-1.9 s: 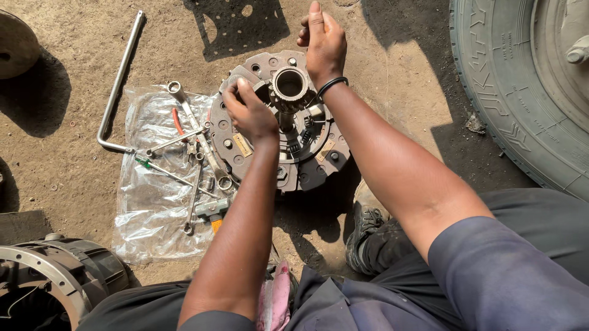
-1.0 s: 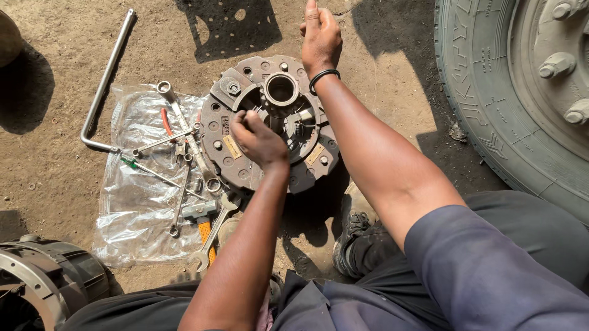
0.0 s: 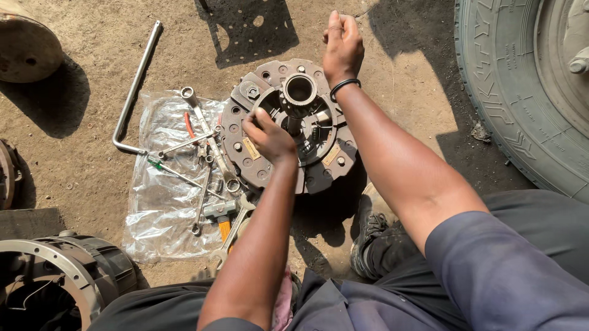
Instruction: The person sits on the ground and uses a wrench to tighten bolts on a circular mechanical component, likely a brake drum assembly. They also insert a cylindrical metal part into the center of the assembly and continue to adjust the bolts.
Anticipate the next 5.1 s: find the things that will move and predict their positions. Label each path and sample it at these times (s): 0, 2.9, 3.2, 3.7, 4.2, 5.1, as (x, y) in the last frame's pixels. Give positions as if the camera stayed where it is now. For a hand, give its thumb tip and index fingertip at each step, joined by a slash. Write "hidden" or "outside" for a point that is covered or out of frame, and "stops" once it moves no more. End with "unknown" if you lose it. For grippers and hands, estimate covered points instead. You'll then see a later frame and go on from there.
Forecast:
splined gear shaft: (297, 104) (281, 95) (279, 96) (289, 101) (286, 106) (284, 104)
left hand: (257, 110)/(259, 113) (242, 63)/(247, 69) (288, 48)/(293, 60) (258, 101)/(257, 106) (288, 58)/(289, 67) (287, 57)/(294, 67)
right hand: (330, 17)/(325, 31) (304, 44)/(310, 46) (300, 47)/(302, 54) (318, 29)/(314, 48) (298, 58)/(292, 66) (293, 56)/(292, 67)

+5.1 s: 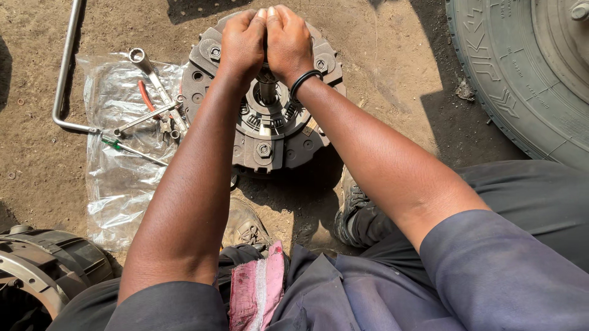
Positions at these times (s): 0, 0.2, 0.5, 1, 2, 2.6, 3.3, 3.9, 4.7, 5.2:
splined gear shaft: (265, 72) (266, 70) (265, 70) (264, 70) (268, 69) (261, 30) (137, 95) (70, 169) (87, 173) (74, 164)
left hand: (265, 11)/(273, 23) (262, 17)/(275, 25) (262, 16)/(274, 25) (258, 15)/(272, 22) (258, 45)/(260, 33) outside (32, 60)/(30, 57) outside (16, 158)/(19, 160) (165, 153)/(160, 152)
right hand: (272, 9)/(271, 23) (273, 14)/(267, 22) (270, 10)/(267, 23) (267, 11)/(266, 25) (266, 88)/(271, 75) (250, 52)/(253, 47) (238, 109)/(251, 84) (271, 154)/(281, 111) (270, 156)/(279, 113) (269, 156)/(278, 115)

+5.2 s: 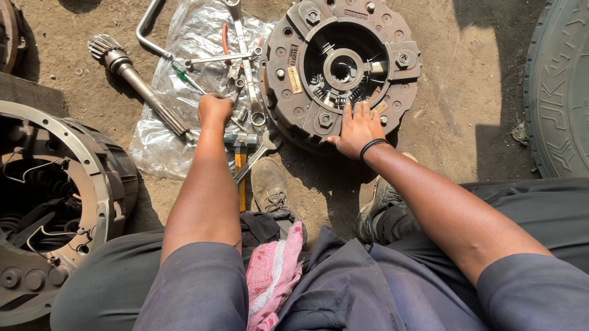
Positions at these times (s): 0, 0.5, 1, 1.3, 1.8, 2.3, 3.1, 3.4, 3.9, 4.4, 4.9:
double-ended ring wrench: (233, 101) (233, 95) (234, 89) (241, 106) (324, 121) (405, 128) (452, 155) (427, 149) (444, 149) (506, 153) (514, 141)
round clutch assembly: (342, 70) (342, 70) (342, 70) (342, 70) (342, 70) (342, 70) (342, 70) (354, 75) (356, 72) (347, 68) (342, 69)
left hand: (230, 101)/(224, 99) (233, 120)/(224, 118) (223, 111)/(217, 109) (233, 110)/(222, 112) (302, 92)/(306, 98) (370, 119)/(368, 123) (384, 148)/(385, 100) (368, 163)/(372, 107) (373, 160)/(375, 108) (409, 136)/(417, 121) (405, 133)/(406, 122)
right hand: (329, 136)/(351, 101) (348, 103)/(364, 85) (349, 102)/(361, 87) (345, 102)/(358, 88) (335, 102)/(337, 98) (375, 102)/(368, 106) (409, 126)/(407, 140) (379, 129)/(393, 142) (391, 133)/(402, 144) (429, 137)/(426, 148) (422, 136)/(423, 145)

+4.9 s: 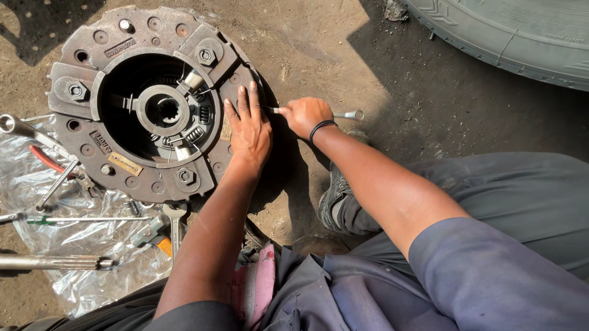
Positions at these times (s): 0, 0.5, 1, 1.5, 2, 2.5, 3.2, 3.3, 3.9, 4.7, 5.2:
double-ended ring wrench: (311, 112) (311, 111) (312, 95) (314, 74) (310, 49) (308, 35) (301, 11) (301, 11) (301, 11) (301, 11) outside
round clutch assembly: (161, 109) (158, 110) (166, 120) (175, 124) (184, 124) (185, 120) (186, 133) (186, 129) (188, 134) (185, 128) (186, 127)
left hand: (264, 121)/(258, 108) (262, 127)/(256, 125) (268, 121)/(262, 117) (277, 121)/(269, 115) (278, 111)/(270, 100) (281, 107)/(272, 99) (280, 105)/(271, 99) (281, 104)/(273, 98) (281, 102)/(270, 91) (278, 107)/(248, 77) (280, 103)/(248, 74)
right hand: (281, 110)/(292, 114) (344, 77)/(341, 84) (383, 83)/(357, 81) (388, 69)/(362, 65) (385, 42)/(367, 42) (382, 36)/(359, 36) (396, 45)/(373, 46) (415, 59)/(392, 57) (386, 4)/(365, 14) (292, 48)/(295, 40) (286, 48)/(288, 40)

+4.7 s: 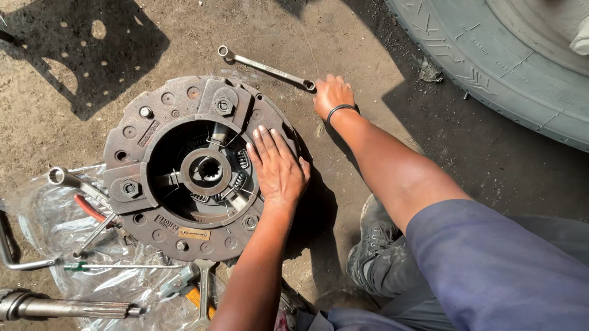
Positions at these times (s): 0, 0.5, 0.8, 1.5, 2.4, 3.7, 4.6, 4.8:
double-ended ring wrench: (267, 69) (266, 79) (306, 68) (329, 142) (336, 100) (340, 113) (325, 141) (322, 193)
left hand: (300, 159)/(271, 131) (302, 156)/(272, 128) (301, 157)/(270, 129) (302, 156)/(270, 127) (301, 155)/(271, 126) (302, 153)/(270, 125) (297, 155)/(263, 124) (280, 174)/(247, 135)
right hand: (313, 94)/(317, 87) (307, 95)/(309, 88) (320, 56)/(318, 55) (312, 123)/(320, 134) (293, 125)/(302, 119) (300, 120)/(302, 116) (308, 110)/(314, 126) (290, 149)/(300, 158)

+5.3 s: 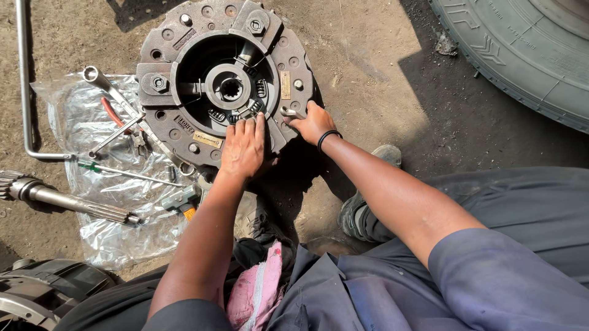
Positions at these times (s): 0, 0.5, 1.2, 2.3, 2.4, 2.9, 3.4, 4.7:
double-ended ring wrench: (315, 127) (318, 98) (351, 110) (343, 111) (343, 111) (343, 111) (351, 89) (338, 31)
left hand: (266, 143)/(257, 109) (283, 150)/(255, 104) (295, 119)/(298, 90) (308, 110)/(297, 107) (309, 109)/(300, 105) (310, 104)/(302, 95) (310, 106)/(300, 100) (309, 109)/(303, 106)
right hand: (285, 121)/(306, 116) (282, 106)/(301, 98) (327, 110)/(328, 108) (292, 215)/(293, 214) (314, 199)/(315, 197) (325, 191)/(325, 188) (356, 155)/(356, 151) (325, 75)/(339, 64)

